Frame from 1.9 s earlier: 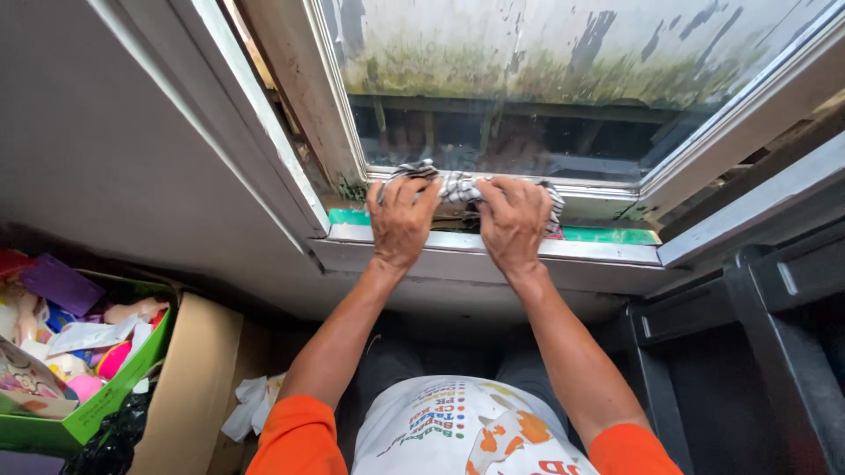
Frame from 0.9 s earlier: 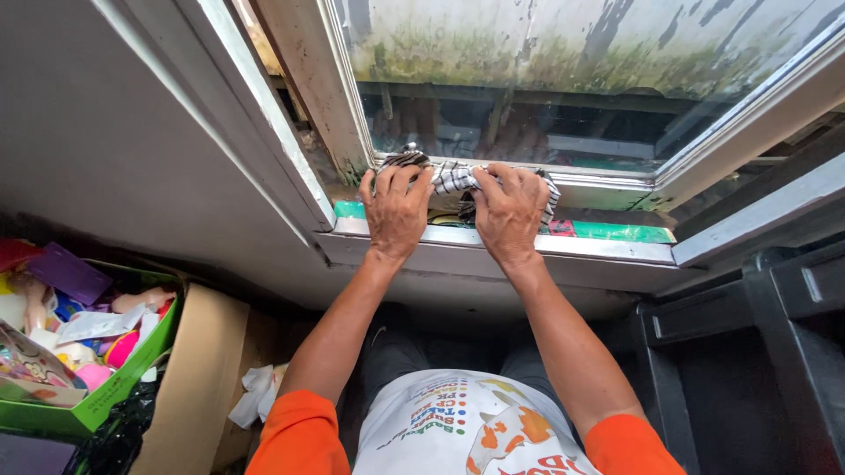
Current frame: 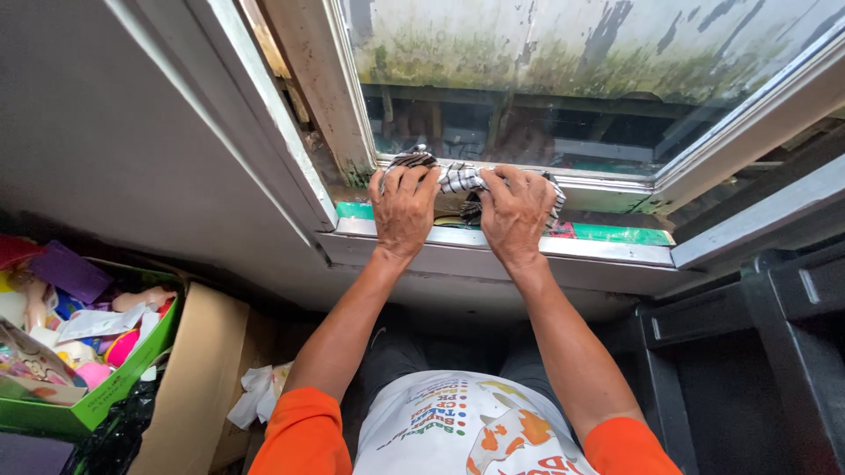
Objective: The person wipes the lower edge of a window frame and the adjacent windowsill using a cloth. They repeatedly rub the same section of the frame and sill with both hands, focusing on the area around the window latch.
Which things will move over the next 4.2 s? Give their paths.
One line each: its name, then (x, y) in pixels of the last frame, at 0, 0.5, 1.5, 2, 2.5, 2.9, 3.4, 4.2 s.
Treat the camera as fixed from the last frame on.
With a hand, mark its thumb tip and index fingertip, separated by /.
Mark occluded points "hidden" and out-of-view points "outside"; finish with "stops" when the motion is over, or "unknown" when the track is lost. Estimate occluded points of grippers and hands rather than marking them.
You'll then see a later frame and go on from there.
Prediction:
black-and-white checkered cloth: (461, 179) (486, 182) (491, 180) (483, 184) (493, 182) (458, 178) (457, 180) (546, 188)
left hand: (437, 184)/(437, 170) (464, 186)/(464, 172) (471, 190)/(462, 160) (458, 199)/(443, 170) (464, 196)/(456, 172) (426, 189)/(420, 166) (425, 189)/(417, 164) (511, 196)/(505, 169)
right hand: (479, 190)/(484, 175) (507, 192)/(510, 177) (517, 192)/(521, 177) (509, 192)/(513, 177) (523, 192)/(526, 178) (486, 187)/(488, 173) (492, 185)/(486, 172) (579, 194)/(580, 177)

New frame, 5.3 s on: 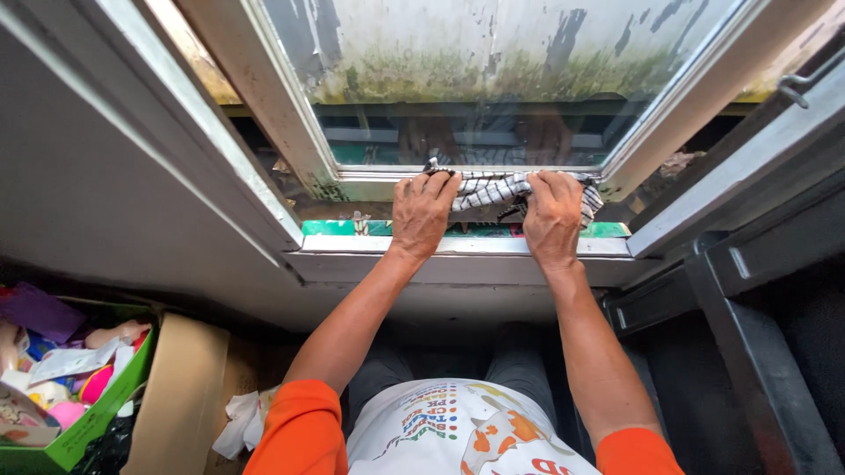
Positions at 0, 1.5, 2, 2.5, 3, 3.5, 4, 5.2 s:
black-and-white checkered cloth: (499, 189) (437, 186) (474, 182) (524, 178) (523, 182) (466, 184) (416, 179) (449, 180)
left hand: (449, 194)/(458, 180) (393, 186)/(394, 177) (432, 185)/(434, 173) (480, 182)/(483, 169) (474, 188)/(485, 174) (416, 185)/(425, 173) (368, 183)/(373, 171) (404, 182)/(407, 171)
right hand: (531, 193)/(530, 179) (474, 186)/(467, 177) (514, 182)/(508, 172) (565, 179)/(557, 169) (559, 186)/(558, 172) (504, 188)/(498, 174) (454, 184)/(448, 171) (490, 187)/(484, 174)

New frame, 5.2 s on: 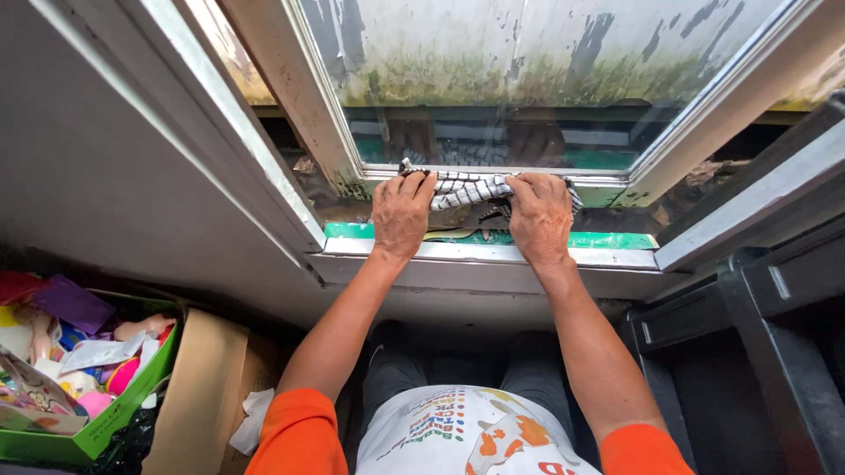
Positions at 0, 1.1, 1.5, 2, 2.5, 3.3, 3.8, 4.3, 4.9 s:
black-and-white checkered cloth: (474, 189) (521, 188) (495, 189) (460, 186) (431, 186) (431, 188) (466, 185) (493, 183) (502, 184)
left hand: (429, 190)/(432, 179) (472, 191)/(479, 179) (445, 191)/(453, 181) (410, 192)/(418, 180) (382, 189)/(388, 179) (382, 192)/(390, 179) (418, 189)/(425, 176) (442, 187)/(451, 172) (450, 187)/(461, 175)
right hand: (515, 196)/(510, 183) (560, 196)/(556, 180) (532, 197)/(530, 183) (500, 194)/(494, 181) (471, 193)/(464, 180) (471, 196)/(464, 182) (506, 196)/(500, 181) (532, 191)/(528, 178) (540, 190)/(537, 178)

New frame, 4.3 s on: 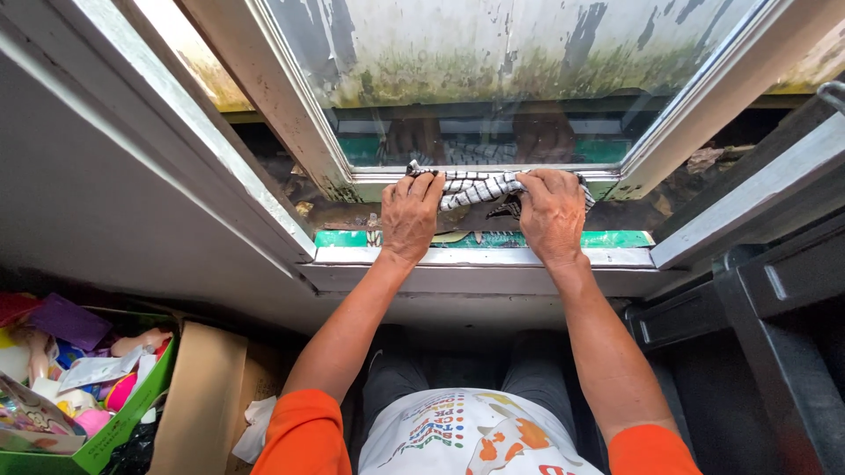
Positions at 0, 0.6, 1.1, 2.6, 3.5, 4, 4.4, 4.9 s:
black-and-white checkered cloth: (485, 187) (494, 188) (463, 195) (440, 193) (480, 189) (474, 191) (447, 194) (424, 194)
left hand: (433, 193)/(441, 178) (441, 193)/(451, 181) (408, 198)/(419, 186) (391, 197)/(397, 184) (428, 195)/(438, 180) (419, 198)/(431, 183) (395, 199)/(404, 188) (373, 200)/(380, 190)
right hand: (525, 194)/(520, 181) (533, 192)/(529, 181) (504, 202)/(498, 187) (479, 201)/(473, 187) (520, 194)/(516, 183) (514, 198)/(510, 185) (487, 202)/(482, 189) (464, 202)/(458, 187)

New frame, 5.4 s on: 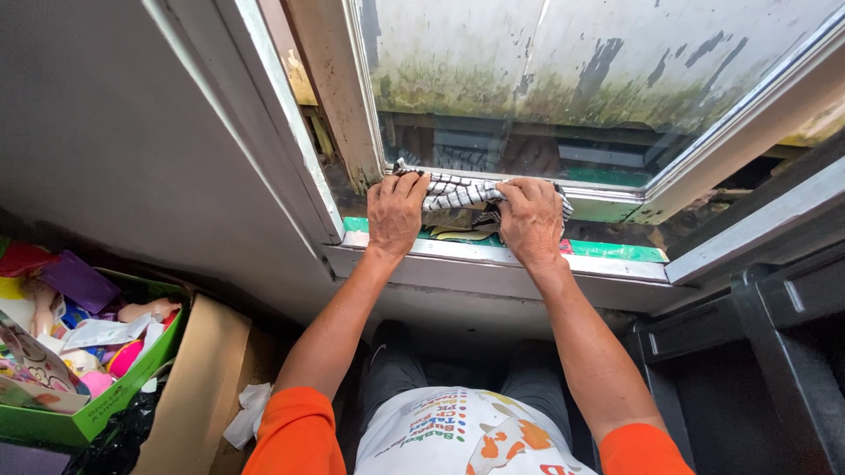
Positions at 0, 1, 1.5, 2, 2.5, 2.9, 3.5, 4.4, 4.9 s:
black-and-white checkered cloth: (466, 191) (525, 192) (502, 189) (463, 187) (465, 188) (502, 188) (539, 188) (472, 189) (476, 189)
left hand: (418, 192)/(427, 182) (475, 191)/(484, 181) (455, 187)/(466, 177) (419, 184)/(426, 174) (421, 184)/(426, 175) (457, 185)/(463, 176) (489, 184)/(499, 175) (424, 187)/(432, 177) (431, 185)/(438, 176)
right hand: (503, 204)/(500, 189) (561, 202)/(559, 189) (540, 200)/(537, 186) (499, 199)/(495, 184) (501, 201)/(497, 185) (540, 200)/(536, 187) (575, 198)/(572, 186) (506, 201)/(502, 186) (513, 201)/(508, 185)

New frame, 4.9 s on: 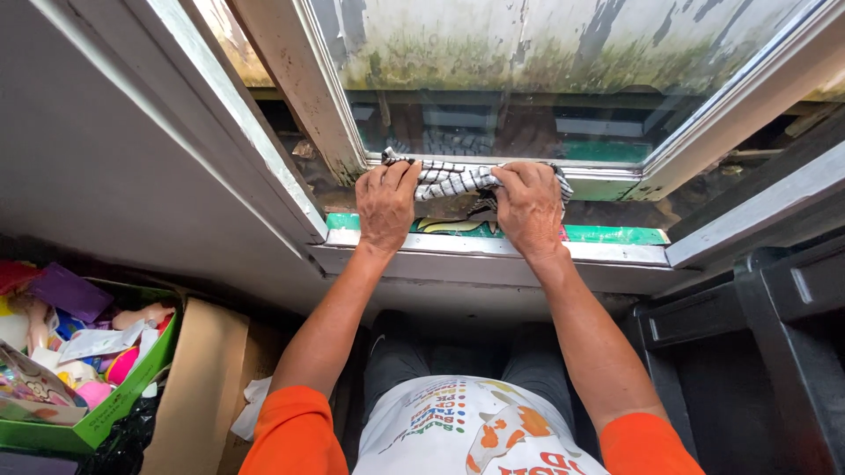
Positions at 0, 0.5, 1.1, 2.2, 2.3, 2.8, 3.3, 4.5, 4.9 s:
black-and-white checkered cloth: (459, 179) (496, 177) (514, 179) (439, 176) (440, 178) (446, 180) (484, 179) (461, 179) (462, 179)
left hand: (412, 179)/(418, 168) (444, 178)/(454, 166) (458, 179)/(472, 166) (387, 179)/(397, 166) (389, 179)/(397, 167) (398, 180)/(404, 170) (434, 180)/(443, 169) (407, 181)/(418, 169) (410, 181)/(420, 168)
right hand: (501, 190)/(495, 173) (536, 186)/(531, 171) (556, 185)/(550, 172) (480, 187)/(475, 173) (480, 187)/(474, 173) (488, 191)/(483, 176) (525, 189)/(521, 174) (497, 189)/(497, 175) (497, 189)/(497, 174)

